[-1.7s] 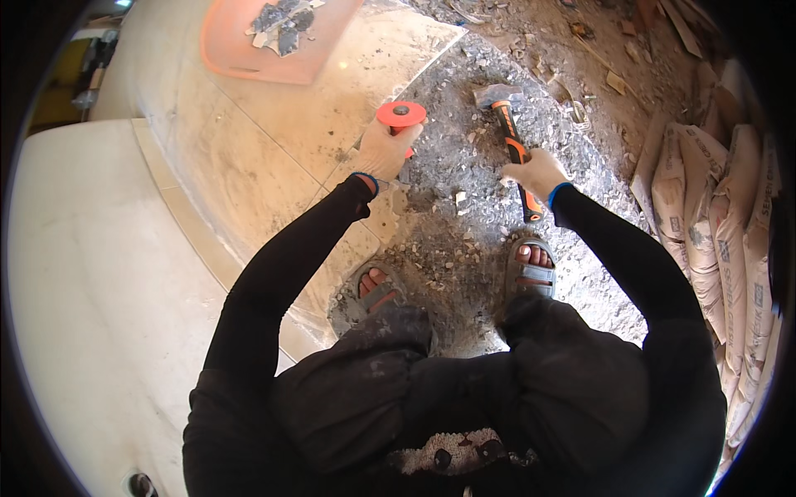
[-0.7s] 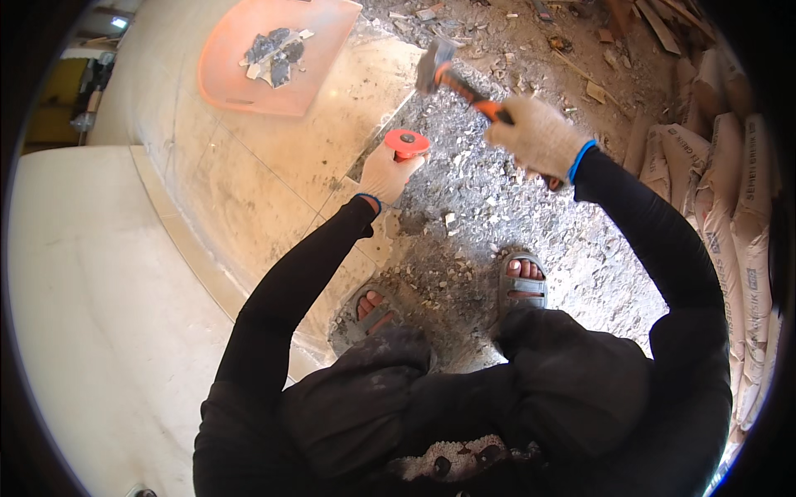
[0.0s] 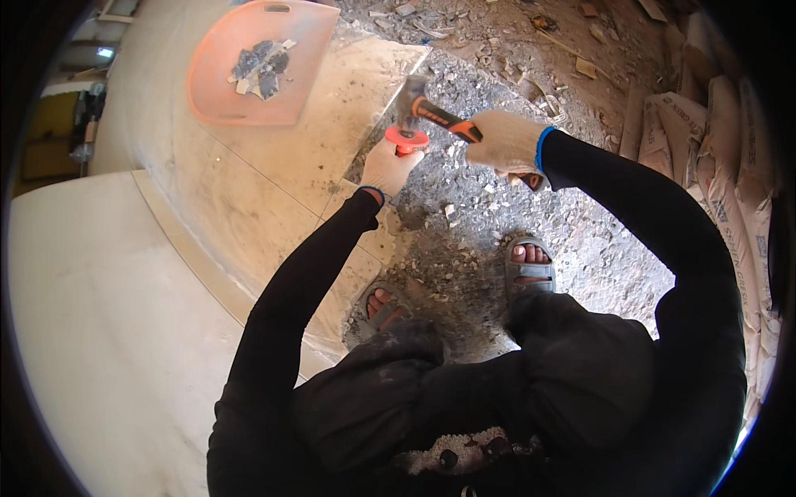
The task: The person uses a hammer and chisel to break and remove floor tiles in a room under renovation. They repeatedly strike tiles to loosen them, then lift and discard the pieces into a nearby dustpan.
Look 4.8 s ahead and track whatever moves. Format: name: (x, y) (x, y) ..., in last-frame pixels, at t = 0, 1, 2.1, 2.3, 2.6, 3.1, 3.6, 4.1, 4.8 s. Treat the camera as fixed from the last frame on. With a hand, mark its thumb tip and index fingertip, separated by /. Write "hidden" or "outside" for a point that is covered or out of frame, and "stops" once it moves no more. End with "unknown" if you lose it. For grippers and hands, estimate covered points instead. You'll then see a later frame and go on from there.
hammer with orange and black handle: (464, 129) (497, 160) (493, 150) (493, 168) (507, 132) (550, 100) (573, 97) (568, 107) (489, 191)
chisel with orange hand guard: (403, 150) (402, 156) (411, 160) stops
left hand: (420, 155)/(413, 144) (420, 154)/(414, 142) (427, 161)/(423, 149) (428, 163)/(423, 151) (427, 164)/(422, 153) (423, 164)/(416, 155) (423, 166)/(415, 158) (425, 169)/(415, 161) (426, 165)/(418, 154)
right hand: (469, 144)/(482, 139) (476, 143)/(482, 162) (466, 143)/(478, 157) (466, 145)/(477, 164) (482, 121)/(487, 143) (527, 76)/(519, 94) (559, 71)/(545, 94) (554, 86)/(540, 104) (489, 155)/(488, 165)

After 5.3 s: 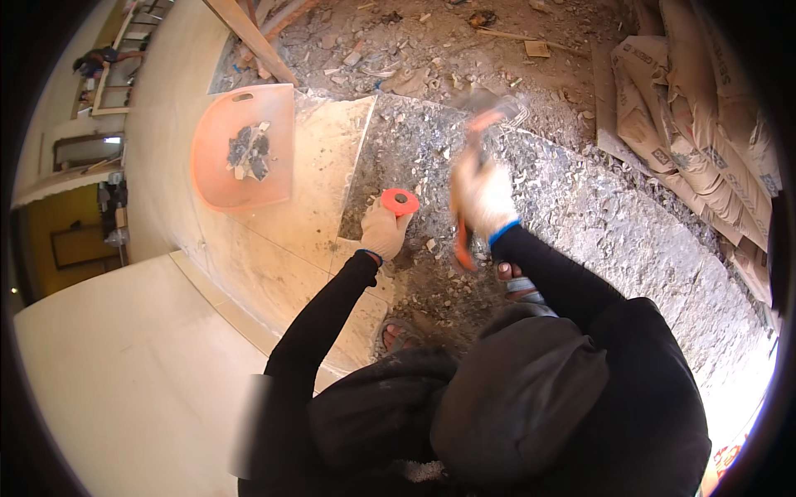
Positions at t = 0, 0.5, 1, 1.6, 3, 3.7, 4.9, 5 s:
hammer with orange and black handle: (473, 176) (501, 113) (506, 87) (514, 171) (491, 243) (532, 222) (539, 222) (538, 224)
chisel with orange hand guard: (397, 214) (397, 213) (397, 214) (393, 210) (390, 219) (328, 258) (328, 243) (330, 248)
left hand: (406, 211)/(397, 200) (409, 211)/(399, 203) (408, 214)/(399, 202) (407, 212)/(396, 201) (403, 219)/(393, 210) (372, 264)/(352, 262) (327, 242)/(312, 240) (339, 249)/(322, 243)
right hand: (455, 160)/(466, 175) (471, 100)/(475, 122) (476, 70)/(479, 90) (485, 153)/(495, 164) (472, 240)/(483, 248) (515, 230)/(533, 218) stops

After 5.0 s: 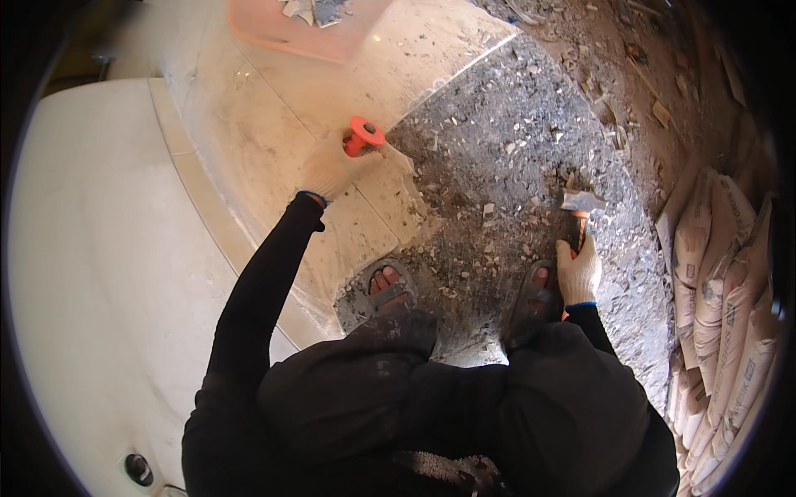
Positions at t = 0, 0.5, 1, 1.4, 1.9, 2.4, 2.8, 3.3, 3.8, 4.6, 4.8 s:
hammer with orange and black handle: (578, 248) (575, 252) (574, 251) (561, 201) (511, 178) (521, 186) (535, 190) (516, 197) (525, 193) (585, 175) (519, 200)
chisel with orange hand guard: (356, 144) (381, 130) (432, 124) (429, 131) (433, 132) (443, 133) (450, 134) (447, 131) (453, 136) (458, 146) (450, 138)
left hand: (370, 151)/(349, 133) (387, 117)/(387, 112) (440, 132)/(436, 126) (441, 137)/(440, 123) (452, 140)/(454, 121) (459, 144)/(460, 130) (463, 144)/(462, 136) (470, 147)/(472, 135) (477, 145)/(471, 131) (474, 154)/(469, 142) (470, 147)/(461, 132)
right hand: (561, 242)/(575, 241) (560, 239)/(572, 241) (559, 239)/(573, 239) (549, 205)/(553, 187) (499, 174)/(507, 149) (508, 182)/(518, 170) (517, 178)/(521, 177) (510, 185)/(512, 184) (516, 191)/(522, 187) (568, 163)/(568, 162) (513, 188)/(516, 190)

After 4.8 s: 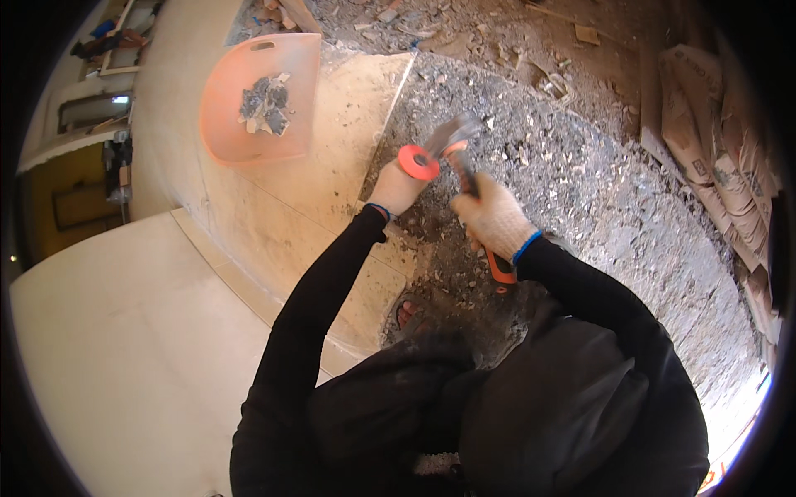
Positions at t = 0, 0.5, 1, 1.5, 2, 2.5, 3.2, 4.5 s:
hammer with orange and black handle: (475, 199) (520, 189) (539, 217) (540, 218) (540, 218) (538, 218) (389, 260) (477, 189)
chisel with orange hand guard: (408, 175) (358, 174) (326, 216) (323, 220) (323, 220) (325, 219) (293, 241) (341, 170)
small beige tile shard: hidden hidden (380, 218) (387, 214) (303, 157) (288, 112) stops
left hand: (430, 173)/(421, 164) (374, 166)/(371, 162) (356, 214)/(329, 215) (389, 221)/(377, 215) (312, 182)/(296, 180) (340, 218)/(324, 214) (282, 224)/(282, 225) (359, 151)/(357, 150)
right hand: (461, 192)/(472, 191) (502, 187)/(510, 188) (522, 215)/(533, 217) (522, 215)/(534, 218) (522, 215)/(533, 216) (522, 214)/(530, 214) (403, 262)/(400, 253) (465, 200)/(481, 198)

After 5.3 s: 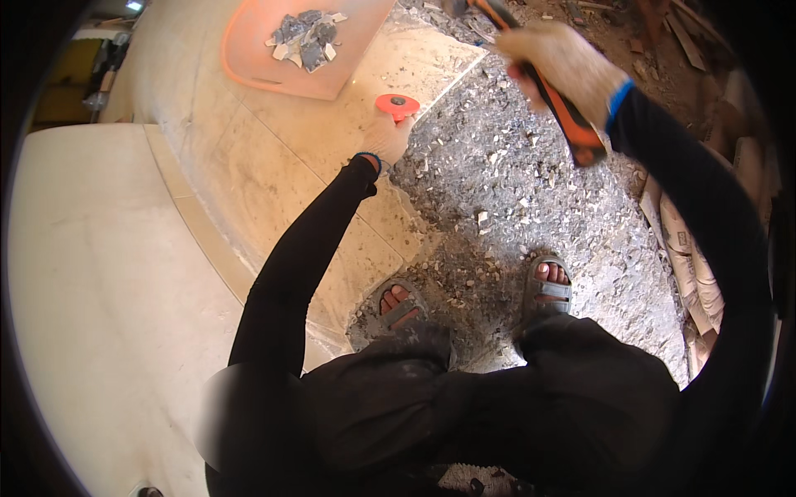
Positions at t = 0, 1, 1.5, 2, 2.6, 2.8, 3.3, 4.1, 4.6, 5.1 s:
hammer with orange and black handle: (525, 56) (496, 108) (494, 73) (492, 89) (473, 117) (476, 114) (482, 110) (472, 124) (468, 129) (479, 145)
chisel with orange hand guard: (396, 123) (411, 128) (412, 123) (412, 123) (411, 124) (410, 123) (409, 124) (410, 124) (416, 129) (409, 125)
left hand: (411, 117)/(398, 109) (422, 124)/(412, 110) (420, 125)/(413, 109) (420, 125)/(414, 112) (420, 126)/(411, 111) (417, 126)/(408, 111) (415, 127)/(408, 110) (418, 128)/(412, 119) (425, 136)/(414, 126) (419, 133)/(409, 120)
right hand: (496, 50)/(514, 74) (479, 112)/(492, 123) (468, 73)/(477, 87) (470, 90)/(479, 106) (448, 115)/(459, 127) (457, 121)/(468, 132) (463, 115)/(475, 126) (452, 115)/(463, 126) (456, 138)/(465, 144) (463, 151)/(475, 160)

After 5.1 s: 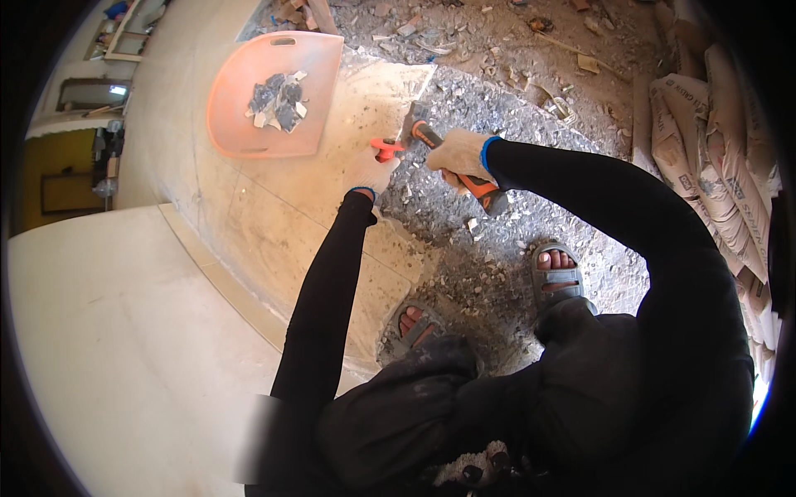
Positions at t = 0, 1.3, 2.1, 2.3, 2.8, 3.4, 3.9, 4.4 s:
hammer with orange and black handle: (448, 158) (465, 162) (479, 182) stops
chisel with orange hand guard: (384, 158) (372, 171) (318, 233) (319, 238) (319, 238) (319, 238) (319, 238) (329, 228)
narrow beige tile shard: hidden hidden (377, 211) (377, 211) (371, 222) (371, 211) (284, 175) (297, 88)
left hand: (400, 161)/(388, 152) (385, 169)/(377, 162) (332, 223)/(318, 220) (376, 219)/(362, 201) (377, 225)/(375, 211) (371, 209)/(366, 207) (300, 176)/(284, 181) (342, 217)/(330, 213)
right hand: (435, 168)/(448, 174) (449, 172)/(463, 182) (478, 194)/(499, 189) (474, 195)/(497, 189) (472, 194)/(499, 189) (474, 194)/(500, 186) stops

